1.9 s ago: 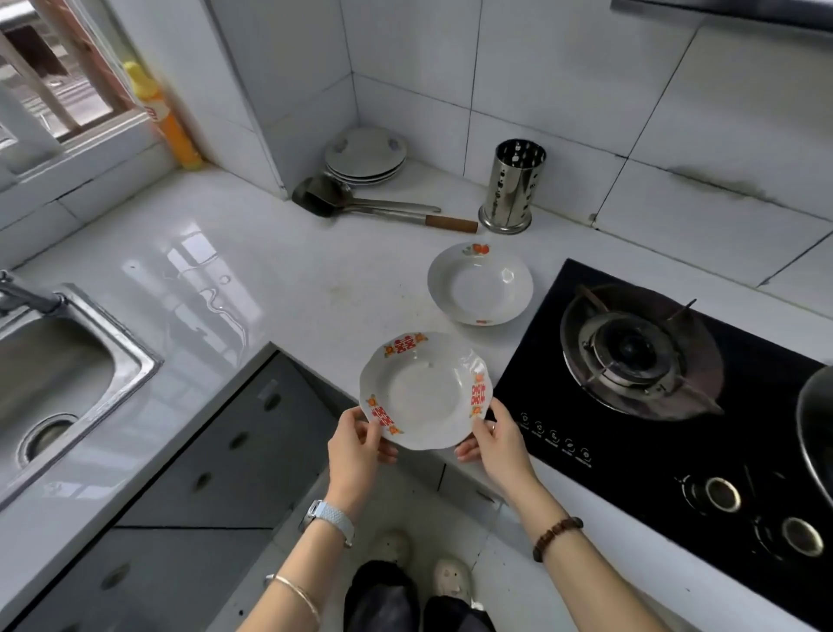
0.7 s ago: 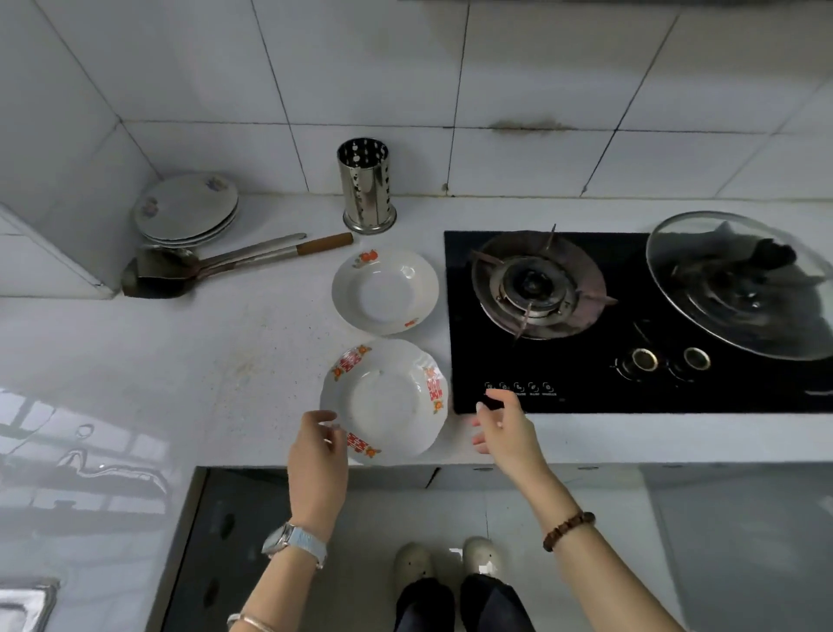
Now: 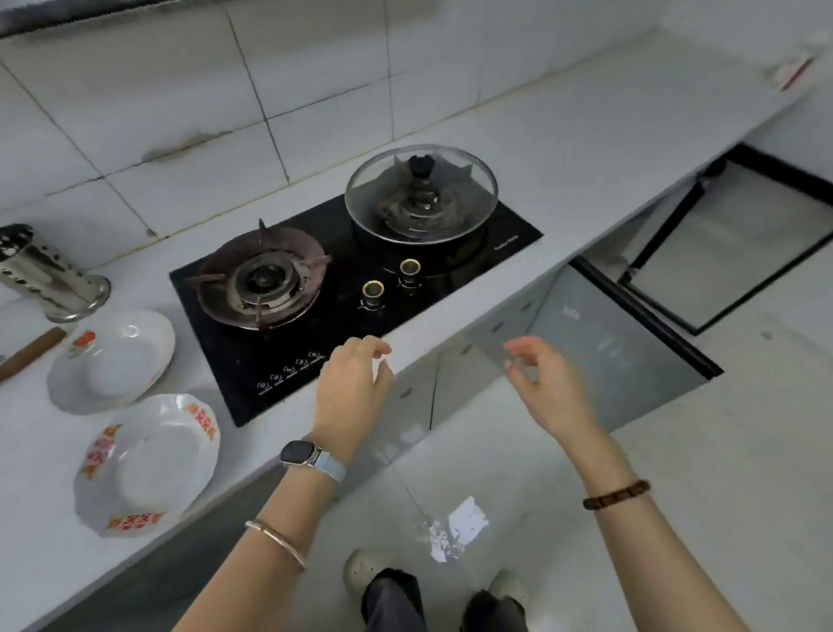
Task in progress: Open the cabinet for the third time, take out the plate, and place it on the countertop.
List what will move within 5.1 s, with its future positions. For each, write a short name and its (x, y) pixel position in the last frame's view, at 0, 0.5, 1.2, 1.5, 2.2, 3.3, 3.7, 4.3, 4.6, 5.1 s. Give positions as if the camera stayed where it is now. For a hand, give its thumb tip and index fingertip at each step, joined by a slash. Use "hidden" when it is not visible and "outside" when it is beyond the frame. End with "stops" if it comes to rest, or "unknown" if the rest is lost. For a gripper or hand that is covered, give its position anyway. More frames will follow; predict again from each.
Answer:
left hand: (381, 361)/(385, 347) (609, 375)/(613, 363) (760, 319)/(770, 310) (786, 292)/(795, 286) outside (767, 208)/(765, 203) (757, 207)/(752, 204) (730, 216)/(723, 214) (672, 227)/(666, 225) (607, 226)/(595, 231)
right hand: (510, 366)/(505, 349) (773, 410)/(765, 388) outside outside outside outside (822, 163)/(810, 162) (760, 173)/(750, 172) (699, 196)/(691, 195) (638, 213)/(633, 211)

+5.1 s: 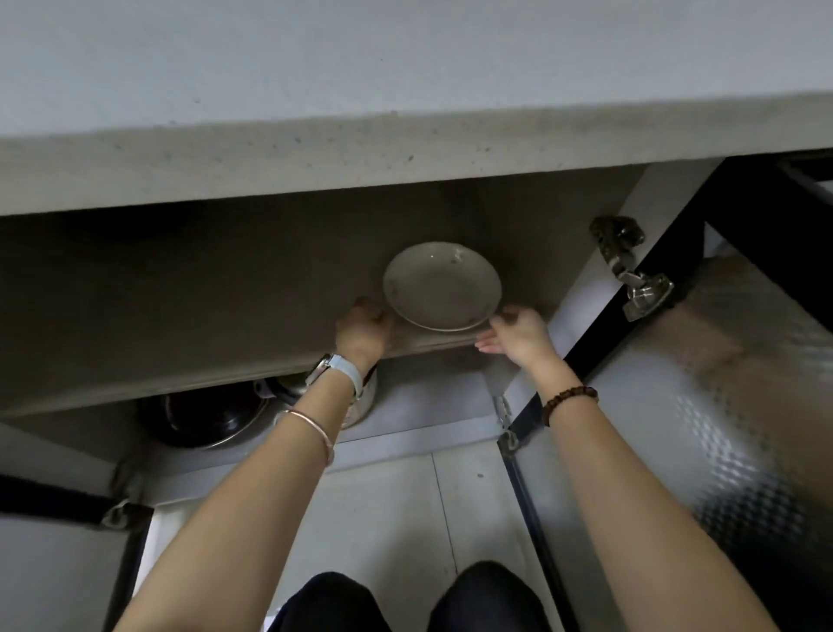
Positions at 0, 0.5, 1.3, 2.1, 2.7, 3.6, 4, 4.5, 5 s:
white plate with pale pink flowers: (442, 285) (443, 285) (399, 350) hidden hidden hidden hidden hidden hidden
left hand: (388, 315)/(380, 319) (406, 312)/(405, 317) (317, 419)/(302, 390) unknown
right hand: (489, 317)/(500, 310) (477, 314)/(478, 304) (480, 408)/(501, 364) unknown

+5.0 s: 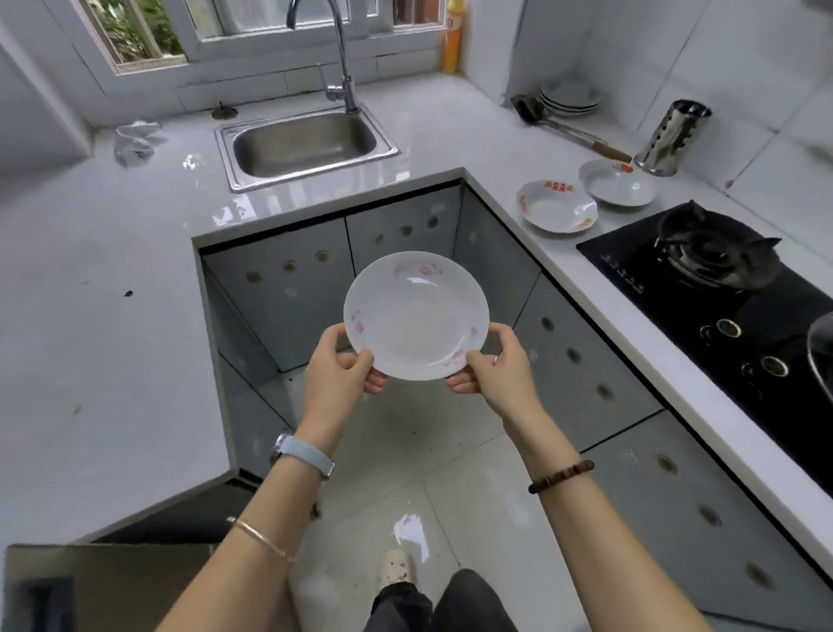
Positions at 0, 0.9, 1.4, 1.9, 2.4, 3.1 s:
white plate with pale pink flowers: (416, 315) (489, 164) (510, 129) (520, 130) (534, 147) (533, 149)
left hand: (366, 351)/(362, 330) (454, 183)/(450, 169) (478, 139)/(476, 128) (493, 128)/(493, 126) (507, 142)/(508, 141) (507, 144)/(506, 144)
right hand: (471, 356)/(474, 328) (522, 189)/(529, 176) (537, 152)/(543, 144) (534, 147)/(544, 148) (545, 162)/(553, 165) (543, 164)/(549, 171)

